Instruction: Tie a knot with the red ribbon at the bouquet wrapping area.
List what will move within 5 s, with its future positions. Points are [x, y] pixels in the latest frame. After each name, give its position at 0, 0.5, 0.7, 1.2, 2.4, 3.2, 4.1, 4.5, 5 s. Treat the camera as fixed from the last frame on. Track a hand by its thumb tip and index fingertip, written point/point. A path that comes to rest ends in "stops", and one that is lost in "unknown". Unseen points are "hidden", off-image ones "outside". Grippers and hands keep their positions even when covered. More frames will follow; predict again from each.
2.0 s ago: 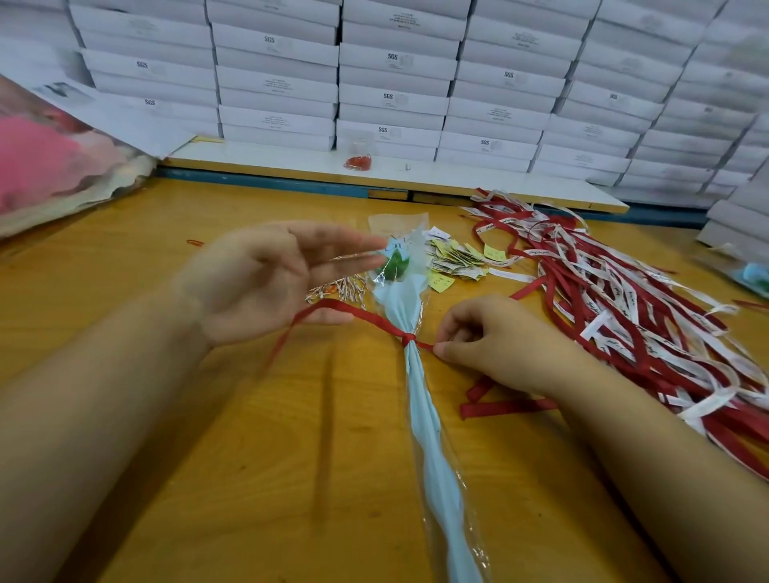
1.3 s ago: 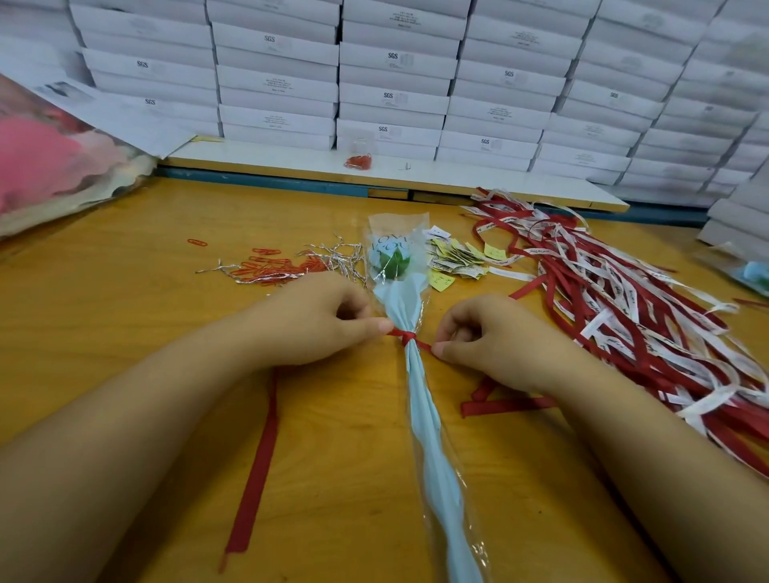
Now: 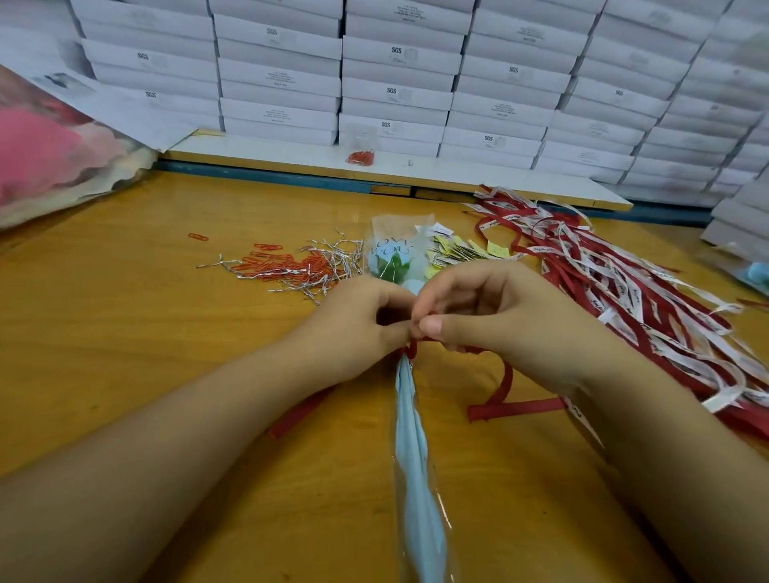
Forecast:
blue rose bouquet in clear wrap: [405, 375] [406, 379] [404, 380] [403, 381] [393, 368] [386, 370] [371, 374] [379, 367] [385, 365]
red ribbon: [410, 349] [423, 351] [420, 355] [429, 336] [402, 325] [390, 332] [383, 338] [387, 331] [393, 329]
left hand: [426, 327]/[438, 332] [423, 327]/[421, 309] [422, 328]/[445, 342] [434, 347]/[454, 346] [415, 313]/[416, 317] [404, 309]/[400, 312] [399, 313]/[398, 318] [404, 307]/[399, 307] [413, 310]/[414, 311]
right hand: [421, 328]/[410, 320] [435, 345]/[419, 324] [458, 367]/[440, 349] [428, 306]/[419, 313] [425, 337]/[420, 346] [397, 341]/[387, 332] [390, 352]/[384, 354] [385, 343]/[391, 345] [387, 341]/[399, 309]

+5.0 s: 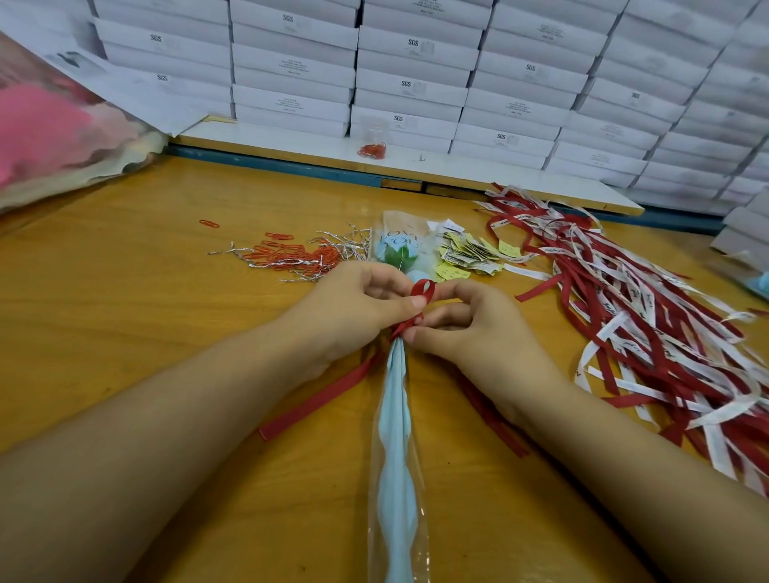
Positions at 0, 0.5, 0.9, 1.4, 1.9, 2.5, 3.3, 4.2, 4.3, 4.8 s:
blue rose bouquet in clear wrap: [396, 358] [405, 360] [409, 360] [407, 363] [396, 358] [400, 355] [405, 359] [421, 360] stops
red ribbon: [406, 322] [410, 327] [414, 324] [414, 325] [407, 320] [413, 319] [419, 315] stops
left hand: [427, 304]/[429, 305] [427, 304]/[436, 308] [408, 326]/[421, 320] [409, 319]/[414, 329] [396, 301]/[397, 315] [405, 300]/[404, 311] [420, 324]/[422, 328] [419, 330]/[421, 328] [414, 328]/[421, 326] [410, 327]/[430, 335]
right hand: [400, 334]/[413, 303] [410, 328]/[405, 329] [409, 329]/[410, 330] [402, 337]/[409, 334] [426, 305]/[424, 320] [425, 296]/[420, 315] [423, 305]/[429, 311] [424, 315]/[428, 317] [421, 315]/[430, 319] [423, 312]/[424, 311]

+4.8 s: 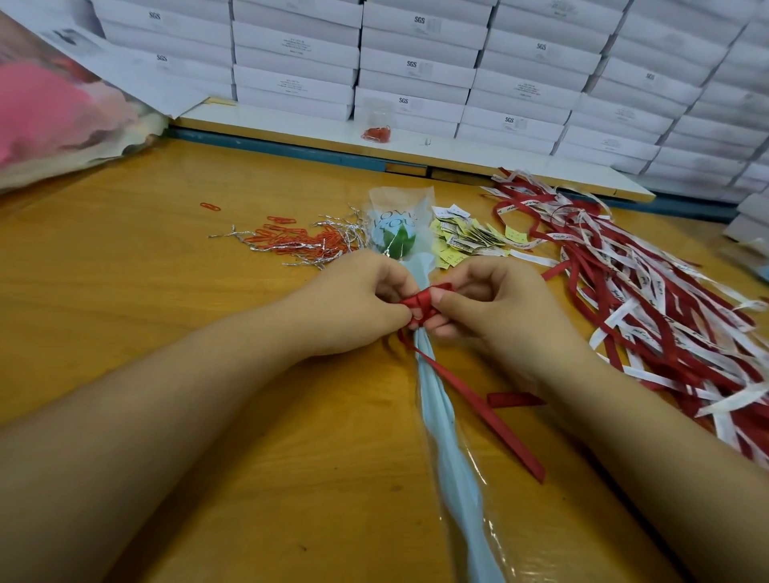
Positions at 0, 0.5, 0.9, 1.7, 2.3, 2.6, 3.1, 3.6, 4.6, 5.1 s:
blue rose bouquet in clear wrap: [423, 344] [419, 342] [408, 340] [402, 336] [401, 335] [401, 340] [403, 339] [402, 341] [450, 321] [438, 361]
red ribbon: [422, 302] [411, 304] [406, 307] [398, 305] [399, 306] [403, 314] [400, 311] [396, 314] [514, 479] [514, 479]
left hand: [413, 312]/[432, 320] [399, 292]/[409, 304] [384, 292]/[385, 300] [368, 277]/[383, 278] [402, 302]/[417, 293] [408, 307]/[400, 295] [389, 306]/[390, 294] [389, 302]/[381, 305] [406, 293]/[393, 273] unknown
right hand: [425, 297]/[427, 296] [427, 297]/[426, 305] [440, 305]/[443, 310] [442, 292]/[444, 298] [418, 295]/[430, 274] [416, 305]/[433, 277] [415, 312]/[416, 327] [423, 298]/[420, 312] [421, 304]/[448, 281] [444, 376]/[430, 324]

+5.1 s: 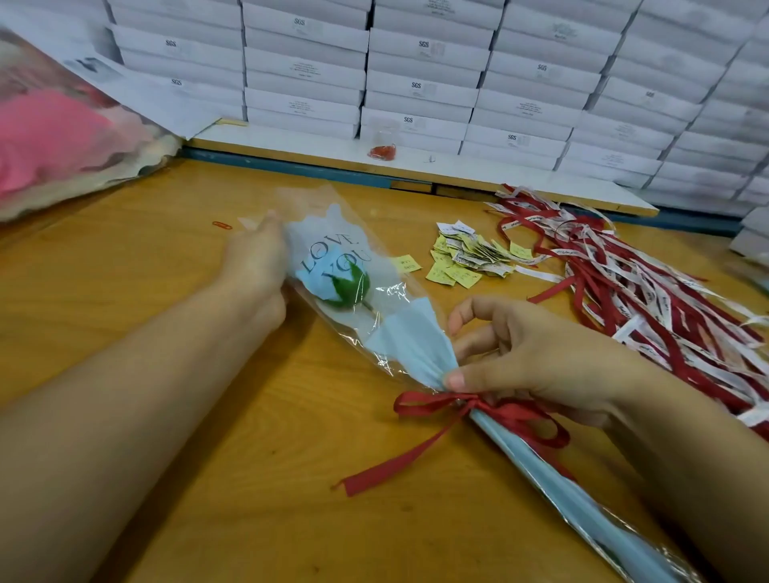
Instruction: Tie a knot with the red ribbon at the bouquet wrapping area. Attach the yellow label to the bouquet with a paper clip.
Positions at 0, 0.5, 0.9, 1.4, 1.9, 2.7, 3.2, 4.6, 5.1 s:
blue rose bouquet in clear wrap: [447, 379] [455, 406] [471, 417] [462, 418] [469, 419] [492, 436] [491, 441] [499, 457] [504, 457]
yellow paper label: [406, 263] [406, 263] [412, 262] [418, 260] [424, 259] [386, 242] [377, 243] [387, 259] [384, 261]
right hand: [453, 395]/[439, 342] [461, 380]/[463, 377] [409, 252]/[415, 248] [404, 256]/[401, 240] [412, 269]/[411, 253] [387, 219]/[380, 215] [384, 221]/[384, 222] [386, 245]/[388, 225] [384, 244]/[380, 215]

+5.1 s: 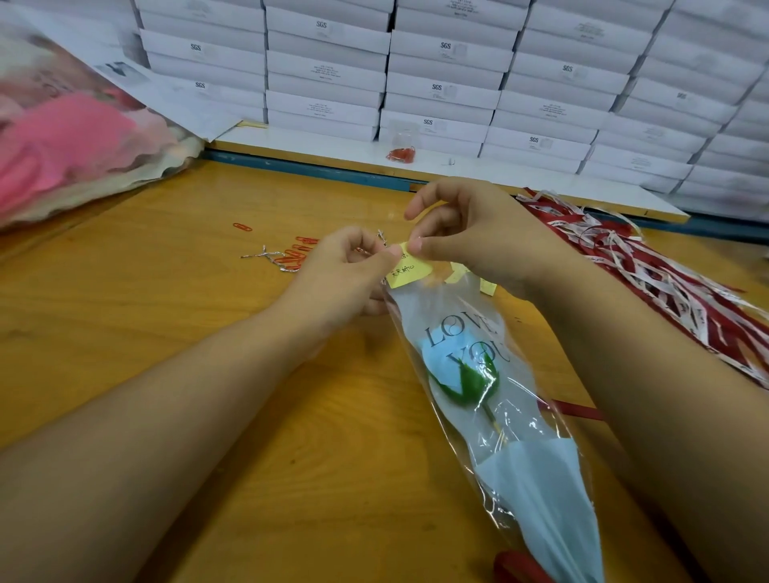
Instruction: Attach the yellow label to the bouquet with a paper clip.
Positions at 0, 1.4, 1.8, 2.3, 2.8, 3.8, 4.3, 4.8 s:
blue rose bouquet in clear wrap: [529, 475] [536, 472] [541, 482] [541, 482] [528, 466] [531, 485] [529, 483] [534, 489]
yellow paper label: [406, 267] [399, 289] [404, 304] [403, 301] [398, 280] [414, 274] stops
red paper clip: hidden hidden hidden hidden [419, 233] [409, 249] [410, 249] [417, 245]
left hand: [399, 244]/[392, 257] [382, 268]/[386, 291] [388, 278]/[396, 296] [387, 279]/[391, 299] [382, 257]/[386, 279] [398, 251]/[401, 275] stops
right hand: [405, 249]/[401, 219] [393, 265]/[395, 275] [339, 242]/[331, 245] [348, 251]/[353, 252] [419, 219]/[411, 215] [401, 230]/[396, 234] [401, 234]/[397, 241] [410, 221]/[413, 242]

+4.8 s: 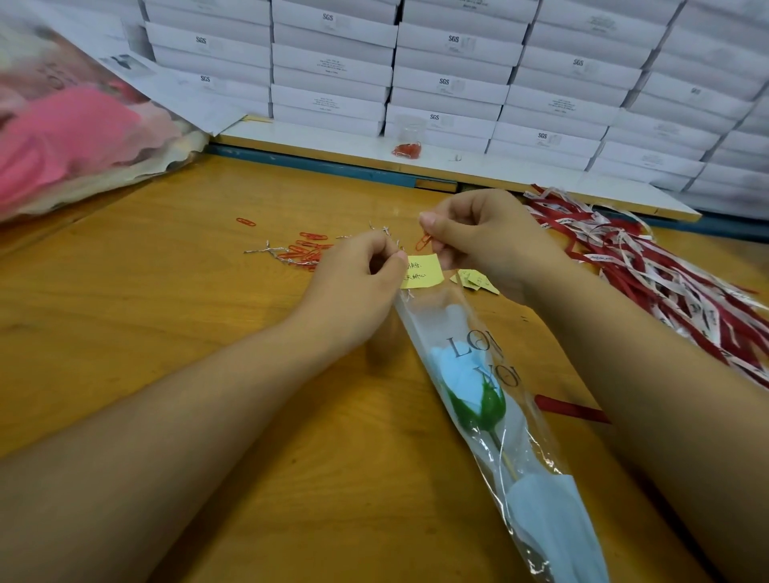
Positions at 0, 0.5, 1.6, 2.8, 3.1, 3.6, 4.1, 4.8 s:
blue rose bouquet in clear wrap: [541, 493] [547, 499] [545, 501] [529, 461] [537, 458] [537, 459] [538, 466] [536, 456]
yellow paper label: [422, 272] [428, 275] [426, 273] [401, 255] stops
red paper clip: [424, 242] [428, 245] [425, 251] [398, 241] [395, 241] [399, 244] [411, 247] [406, 244]
left hand: [402, 246]/[407, 270] [412, 250]/[416, 271] [409, 249]/[415, 272] [384, 226]/[392, 251] [382, 227]/[386, 251] [383, 228]/[392, 251] [387, 229]/[398, 249] [383, 228]/[396, 246]
right hand: [418, 217]/[421, 239] [412, 217]/[410, 236] [410, 227]/[403, 240] [398, 238]/[405, 230] [388, 237]/[395, 235] [397, 242]/[390, 240] [405, 220]/[394, 236] [419, 211]/[417, 206]

